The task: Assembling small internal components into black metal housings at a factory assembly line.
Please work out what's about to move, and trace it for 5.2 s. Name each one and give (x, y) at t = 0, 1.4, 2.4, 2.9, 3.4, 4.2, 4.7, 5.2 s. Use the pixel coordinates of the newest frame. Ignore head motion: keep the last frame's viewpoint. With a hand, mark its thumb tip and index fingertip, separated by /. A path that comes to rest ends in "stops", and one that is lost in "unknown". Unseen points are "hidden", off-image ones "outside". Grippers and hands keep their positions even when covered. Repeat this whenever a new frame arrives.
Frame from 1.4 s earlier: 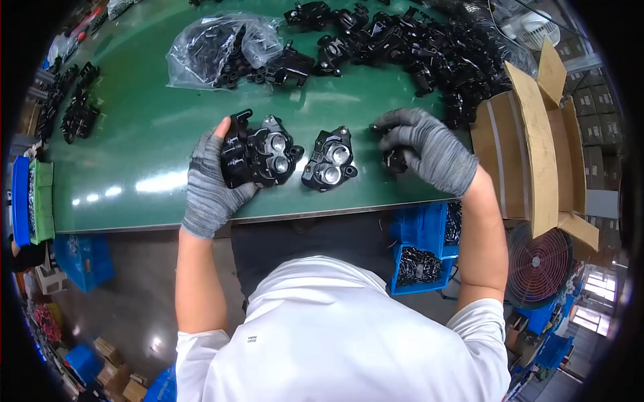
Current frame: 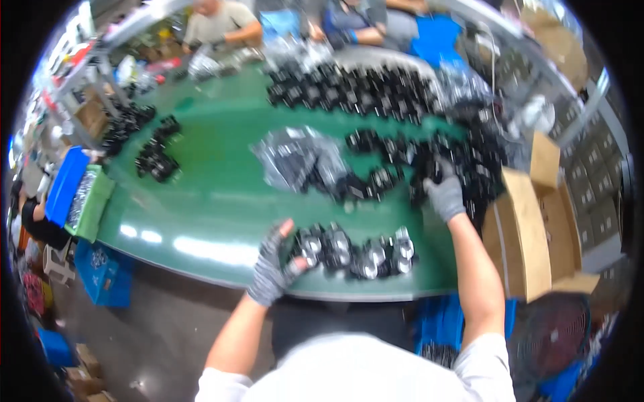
black metal caliper housing: (429, 169) (430, 248) stops
handful of silver metal pistons: hidden hidden hidden hidden hidden hidden (572, 240) (383, 287)
left hand: (309, 263)/(287, 223) (295, 257)/(281, 217) (339, 265)/(310, 214) (357, 287)/(331, 237) (372, 298)/(352, 259) (395, 318)/(387, 283) (427, 308)/(430, 281) (366, 263)/(408, 260)
right hand: (426, 181)/(435, 156) (461, 305)/(475, 270) (542, 299)/(545, 295) (527, 267)/(532, 232) (517, 255)/(514, 235) (530, 231)/(521, 231) (567, 235)/(569, 222) (382, 297)/(374, 293)

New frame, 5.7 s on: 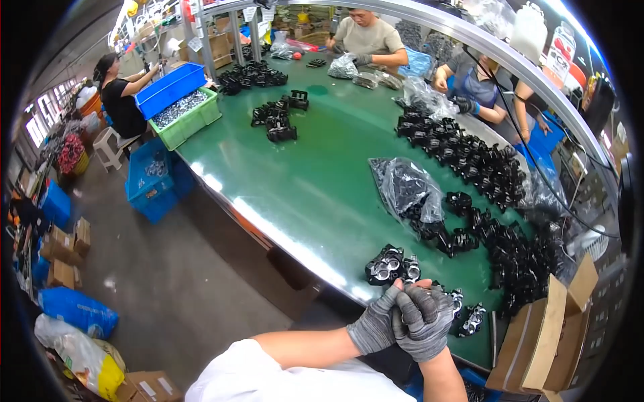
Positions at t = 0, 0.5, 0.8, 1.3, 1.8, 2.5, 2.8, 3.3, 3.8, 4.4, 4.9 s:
black metal caliper housing: (384, 265) (384, 265) (384, 265) (384, 265) (387, 266) (371, 246) (376, 246) (375, 250) (377, 249) (382, 242) (385, 240)
handful of silver metal pistons: (404, 314) (393, 304) (382, 297) (363, 308) (344, 288) (339, 245) (358, 246) (363, 244) (363, 240) (361, 219) (363, 220)
silver metal piston: hidden hidden hidden (419, 263) (416, 248) (411, 230) (391, 249) (387, 250) (388, 249) hidden hidden
left hand: (398, 280)/(430, 283) (386, 268)/(413, 269) (380, 267)/(403, 270) (364, 281)/(377, 285) (343, 269)/(352, 270) (358, 252)/(354, 238) (370, 254)/(365, 238) (367, 253)/(362, 240) (368, 248)/(363, 237) (367, 235)/(360, 235) (370, 232)/(363, 233)
right hand: (399, 308)/(399, 297) (384, 305)/(385, 283) (389, 293)/(390, 278) (422, 269)/(422, 256) (399, 259)/(402, 240) (411, 239)/(407, 225) (398, 251)/(391, 241) (394, 252)/(386, 241) (404, 259)/(387, 240) (398, 254)/(389, 232) (399, 250)/(390, 233)

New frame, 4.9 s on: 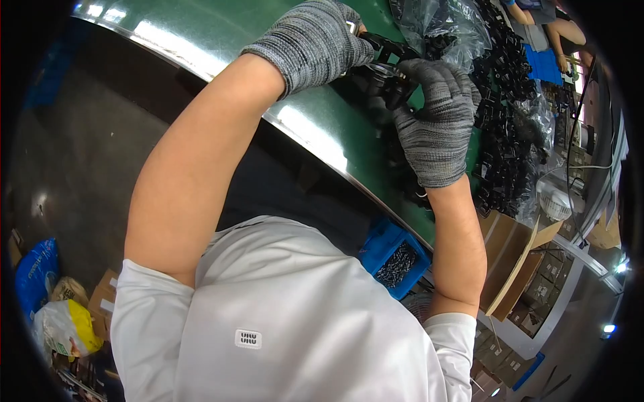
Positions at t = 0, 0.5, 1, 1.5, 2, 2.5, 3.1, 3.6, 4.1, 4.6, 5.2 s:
black metal caliper housing: (385, 72) (376, 78) (379, 68) (379, 68) (379, 68) (372, 78) (377, 77) (382, 79) (383, 81) (359, 60) (343, 43)
handful of silver metal pistons: (351, 28) (334, 44) (313, 72) (351, 106) (295, 51) hidden hidden (372, 38) (369, 36) (325, 28) (286, 170)
silver metal piston: hidden (389, 91) hidden hidden hidden hidden hidden hidden hidden (375, 65) (353, 45)
silver metal piston: hidden hidden (344, 102) (384, 96) (418, 93) (379, 72) (382, 79) (388, 76) (369, 66) (351, 57) (323, 38)
left hand: (362, 51)/(343, 49) (359, 68)/(342, 54) (351, 55)/(352, 70) (375, 98)/(366, 89) (321, 65)/(322, 56) (356, 60)/(370, 43) (372, 55)/(372, 40) (377, 60)/(375, 46) (375, 52)/(361, 41) (336, 40)/(335, 16) (330, 116)/(352, 107)
right hand: (404, 97)/(404, 66) (410, 112)/(415, 83) (339, 109)/(361, 80) (357, 129)/(376, 101) (423, 98)/(424, 90) (391, 78)/(390, 73) (386, 94)/(392, 71) (372, 100)/(390, 59) (377, 99)/(385, 71) (442, 137)/(480, 111) (417, 149)/(447, 108)

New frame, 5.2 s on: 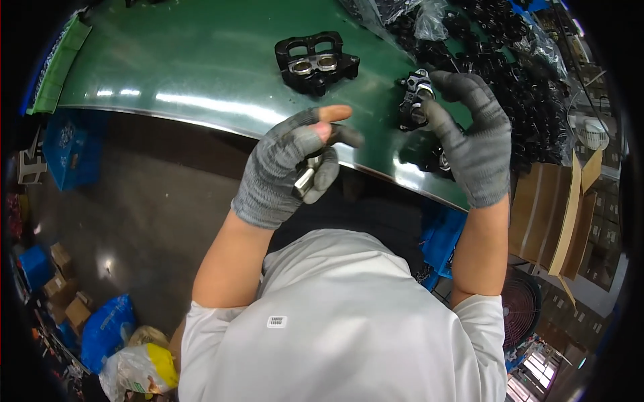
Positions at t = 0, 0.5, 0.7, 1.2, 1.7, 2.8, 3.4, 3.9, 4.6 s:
black metal caliper housing: (416, 98) (422, 102) (422, 102) (422, 102) (422, 102) (402, 96) (391, 101) (400, 101) (397, 96)
handful of silver metal pistons: (306, 177) (371, 188) (361, 192) (306, 251) (305, 199) hidden hidden hidden hidden
silver metal piston: hidden hidden hidden hidden (472, 119) hidden (401, 100) (407, 104) (407, 96)
left hand: (321, 124)/(344, 110) (395, 131)/(402, 140) (385, 135)/(395, 148) (301, 207)/(318, 203) (343, 197)/(337, 194) (391, 107)/(399, 89) (370, 107)/(383, 96) (380, 105)/(384, 79) (381, 87)/(369, 67)
right hand: (417, 124)/(427, 76) (391, 171)/(394, 138) (387, 171)/(390, 150) (331, 231)/(325, 213) (467, 134)/(473, 121) (423, 104)/(415, 87) (417, 106)/(410, 96) (422, 109)/(412, 92) (426, 111)/(423, 78)

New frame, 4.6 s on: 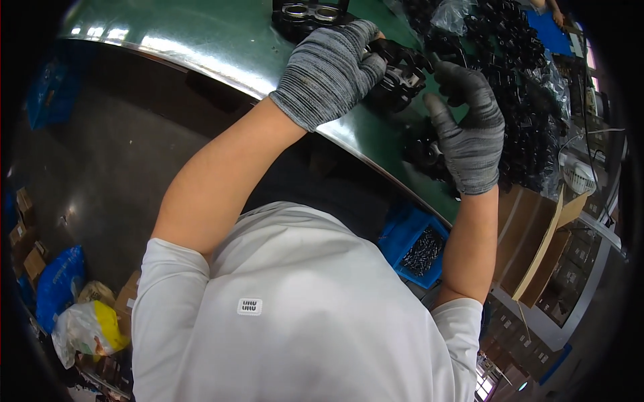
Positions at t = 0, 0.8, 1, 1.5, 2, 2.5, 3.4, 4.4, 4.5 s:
black metal caliper housing: (397, 75) (398, 71) (393, 73) (394, 71) (394, 71) (394, 71) (387, 72) (387, 64) (382, 63)
handful of silver metal pistons: hidden (366, 45) (357, 52) (326, 163) hidden hidden hidden hidden hidden
silver metal piston: hidden hidden hidden hidden hidden (430, 117) (392, 79) (389, 64) (388, 63)
left hand: (382, 61)/(375, 39) (387, 54)/(371, 37) (376, 56)/(363, 33) (357, 79)/(368, 98) (396, 114)/(383, 109) (372, 88)/(356, 30) (377, 55)/(374, 39) (373, 51)/(369, 39) (375, 51)/(368, 37)
right hand: (426, 98)/(432, 64) (413, 98)/(414, 70) (412, 96)/(408, 65) (375, 131)/(378, 91) (359, 167)/(371, 115) (423, 119)/(418, 95) (386, 89)/(400, 78) (372, 96)/(397, 65) (380, 91)/(393, 68)

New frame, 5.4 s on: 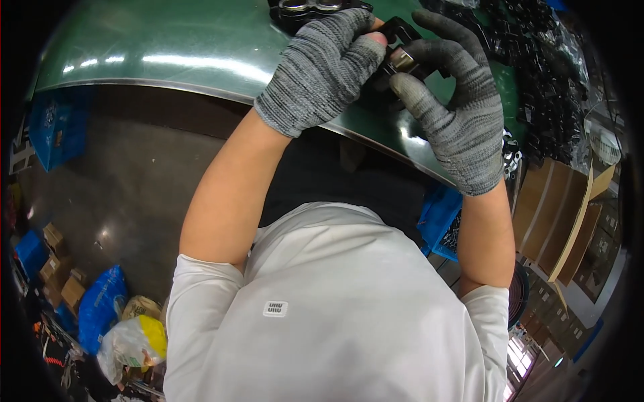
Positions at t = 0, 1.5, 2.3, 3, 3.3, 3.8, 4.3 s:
black metal caliper housing: (307, 11) (307, 11) (310, 7) (310, 14) (315, 11) (313, 8) (287, 2)
black metal caliper housing: (402, 55) (397, 50) (413, 50) (428, 50) (416, 58) (397, 70) (379, 40)
silver metal piston: (402, 60) hidden hidden hidden hidden hidden (369, 46)
left hand: (385, 40)/(375, 27) (373, 48)/(359, 39) outside outside outside outside (180, 44)/(206, 31)
right hand: (395, 85)/(406, 51) (384, 88)/(391, 61) (342, 18)/outside (316, 40)/(305, 6) (315, 35)/(312, 5) (385, 53)/outside (411, 55)/outside

